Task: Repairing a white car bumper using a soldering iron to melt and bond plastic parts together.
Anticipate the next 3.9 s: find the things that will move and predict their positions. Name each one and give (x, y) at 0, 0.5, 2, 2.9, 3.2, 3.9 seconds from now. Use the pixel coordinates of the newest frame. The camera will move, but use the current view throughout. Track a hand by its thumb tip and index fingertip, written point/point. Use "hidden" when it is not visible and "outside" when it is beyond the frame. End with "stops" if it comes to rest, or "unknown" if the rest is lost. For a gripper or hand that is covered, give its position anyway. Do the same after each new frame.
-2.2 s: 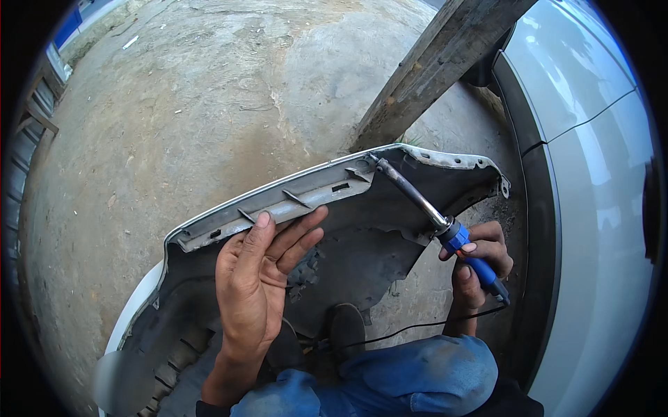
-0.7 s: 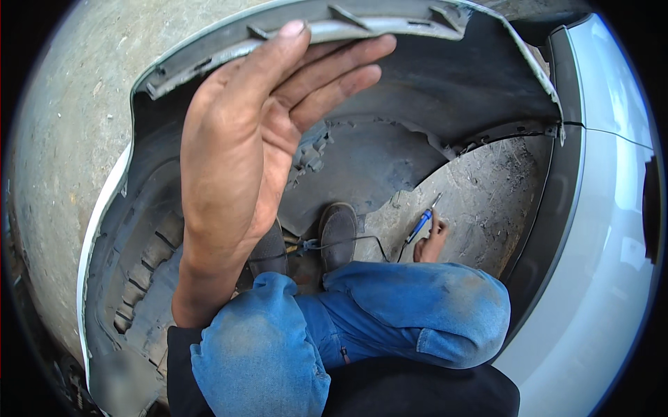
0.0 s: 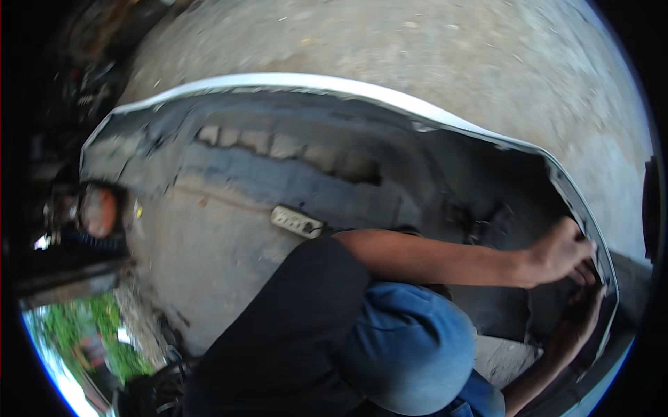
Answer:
left hand: (594, 243)/(594, 254) (599, 243)/(591, 248) (289, 263)/(289, 263) (563, 218)/(603, 224) (583, 226)/(605, 244) (566, 164)/(587, 182)
right hand: (602, 289)/(593, 269) (613, 283)/(601, 261) (613, 302)/(608, 285) (597, 271)/(583, 262) (616, 264)/(596, 249) (603, 324)/(595, 280)

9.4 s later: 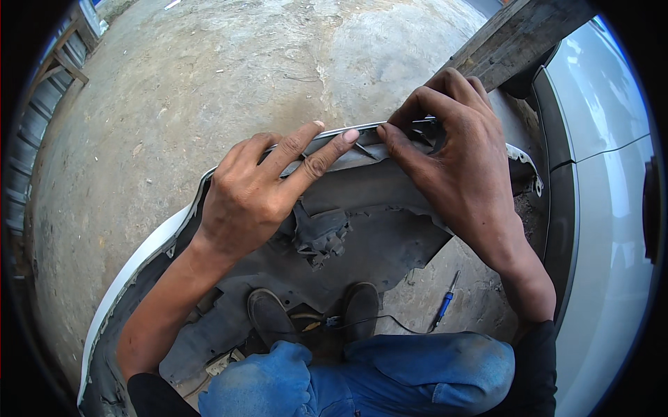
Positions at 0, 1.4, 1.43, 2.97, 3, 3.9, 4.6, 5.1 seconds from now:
left hand: (292, 164)/(347, 139) (294, 164)/(346, 134) (295, 164)/(346, 135) (291, 166)/(344, 138) (292, 166)/(345, 138) (335, 137)/(379, 156) (327, 128)/(360, 156) (331, 129)/(361, 157)
right hand: (399, 129)/(416, 122) (385, 138)/(390, 123) (388, 137)/(392, 122) (397, 125)/(390, 174) (398, 124)/(390, 173) (408, 121)/(407, 169) (408, 118)/(410, 170) (462, 167)/(454, 167)

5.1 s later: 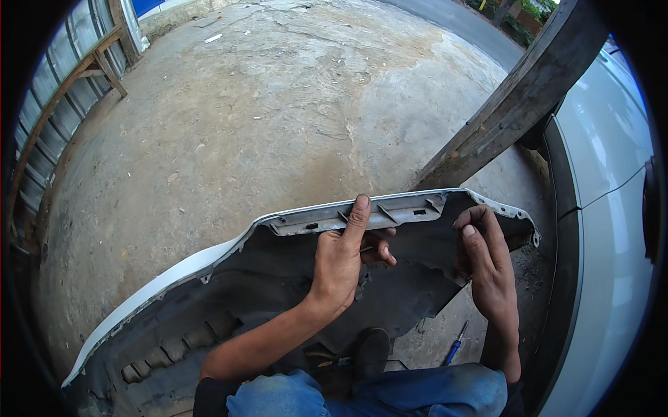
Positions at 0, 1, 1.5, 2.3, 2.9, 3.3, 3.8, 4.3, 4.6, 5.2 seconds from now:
left hand: (364, 197)/(385, 219) (358, 195)/(391, 211) (378, 201)/(390, 201) (384, 198)/(389, 200) (382, 198)/(386, 198) (383, 197)/(387, 197) (382, 197)/(386, 195) (380, 197)/(386, 198) (380, 198)/(385, 201) (382, 199)/(388, 203)
right hand: (465, 229)/(459, 229) (406, 201)/(415, 186) (408, 192)/(418, 181) (417, 205)/(415, 192) (409, 202)/(409, 189) (410, 202)/(407, 186) (409, 202)/(404, 186) (420, 202)/(413, 180) (428, 199)/(428, 188) (424, 199)/(419, 187)

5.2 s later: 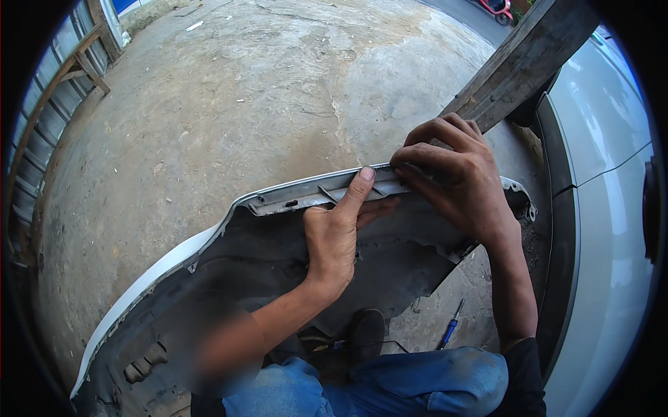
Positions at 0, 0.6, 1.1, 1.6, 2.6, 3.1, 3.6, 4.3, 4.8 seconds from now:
blue soldering iron: (452, 325) (452, 325) (452, 325) (452, 325) (450, 323) (438, 319) (472, 315) (495, 208) (462, 230)
left hand: (367, 173)/(374, 178) (368, 173)/(373, 174) (366, 172)/(370, 170) (365, 173)/(372, 176) (354, 176)/(362, 182) (327, 163)/(332, 164) (349, 174)/(357, 175) (365, 168)/(372, 174) (366, 173)/(375, 177)
right hand: (412, 172)/(406, 159) (405, 173)/(397, 158) (402, 174)/(391, 159) (418, 169)/(413, 157) (460, 319)/(451, 316) (444, 323)/(437, 316) (480, 321)/(471, 314) (517, 231)/(506, 200) (476, 253)/(482, 225)

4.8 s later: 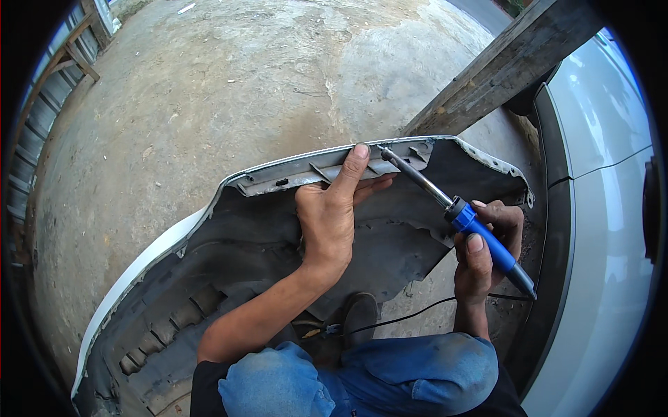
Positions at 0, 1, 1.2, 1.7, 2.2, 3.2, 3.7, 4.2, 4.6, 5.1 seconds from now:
blue soldering iron: (460, 215) (461, 216) (460, 216) (460, 213) (454, 215) (445, 216) (446, 216) (447, 218) (449, 217) (453, 216)
left hand: (362, 152)/(371, 157) (365, 151)/(371, 157) (364, 152)/(371, 157) (364, 152)/(372, 158) (363, 153)/(371, 161) (334, 143)/(370, 165) stops
right hand: (476, 240)/(482, 211) (472, 238)/(478, 212) (472, 238)/(477, 212) (470, 233)/(477, 209) (466, 233)/(473, 213) (459, 238)/(471, 214) (456, 239)/(470, 213) (458, 241)/(470, 213) (460, 238)/(472, 213) (466, 232)/(471, 213)

